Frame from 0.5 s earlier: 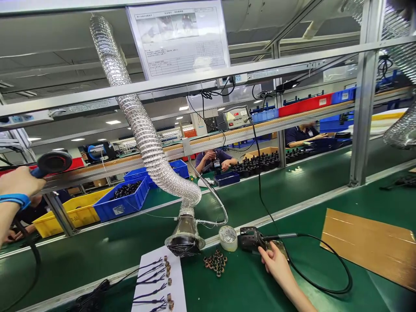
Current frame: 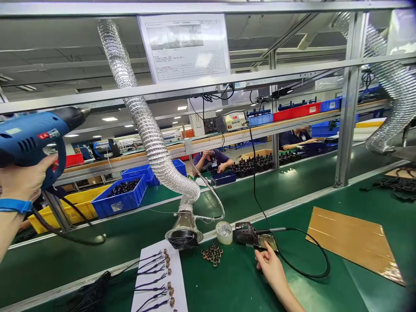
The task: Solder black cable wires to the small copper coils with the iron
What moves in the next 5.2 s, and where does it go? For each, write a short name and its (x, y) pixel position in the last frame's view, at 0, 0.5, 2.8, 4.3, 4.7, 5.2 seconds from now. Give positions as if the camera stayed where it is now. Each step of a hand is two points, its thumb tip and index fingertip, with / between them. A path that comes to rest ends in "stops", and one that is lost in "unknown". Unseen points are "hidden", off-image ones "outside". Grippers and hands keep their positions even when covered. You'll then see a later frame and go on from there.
blue heat gun: hidden (135, 236) outside hidden outside outside
right hand: (255, 249)/(263, 241) (226, 276)/(230, 264) outside unknown

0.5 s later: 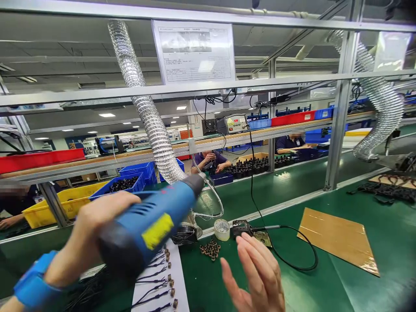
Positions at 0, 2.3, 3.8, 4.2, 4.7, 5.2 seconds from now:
blue heat gun: (151, 224) outside hidden outside (100, 307) (109, 303)
right hand: (231, 262)/(238, 248) outside unknown

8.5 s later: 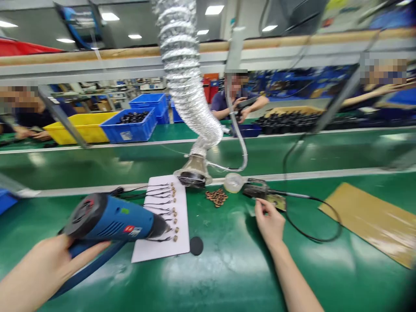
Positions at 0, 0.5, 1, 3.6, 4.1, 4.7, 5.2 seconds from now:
blue heat gun: hidden hidden (116, 211) (127, 198) (131, 191) (133, 186) (134, 183)

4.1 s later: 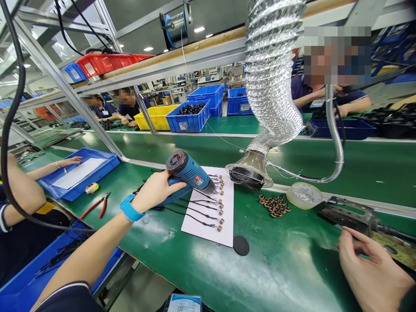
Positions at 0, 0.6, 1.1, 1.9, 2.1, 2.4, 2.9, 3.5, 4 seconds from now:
blue heat gun: (190, 172) (191, 169) (192, 167) (193, 161) (194, 159) (195, 159) (195, 156) (197, 160) (183, 198)
left hand: (185, 183)/(180, 177) (186, 179)/(182, 172) (188, 176)/(183, 169) (191, 171)/(185, 166) (191, 168)/(186, 165) (192, 167)/(185, 166) (192, 164)/(185, 163) (194, 170)/(187, 166) (174, 211)/(172, 199)

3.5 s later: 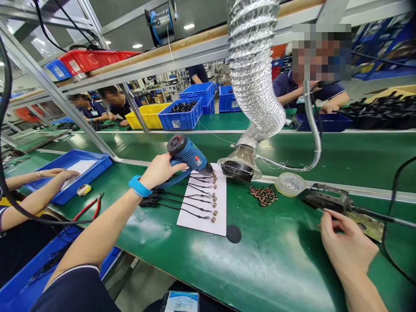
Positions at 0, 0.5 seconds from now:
blue heat gun: (189, 155) (176, 191)
left hand: (186, 165)/(179, 162) (167, 204)/(166, 194)

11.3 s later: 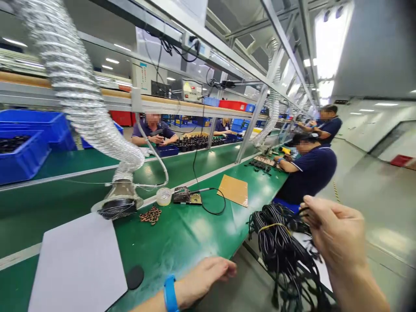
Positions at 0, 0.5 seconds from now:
black cable bundle with yellow rubber band: (281, 247) (141, 275)
left hand: (228, 263)/(237, 269) (134, 296)/(162, 248)

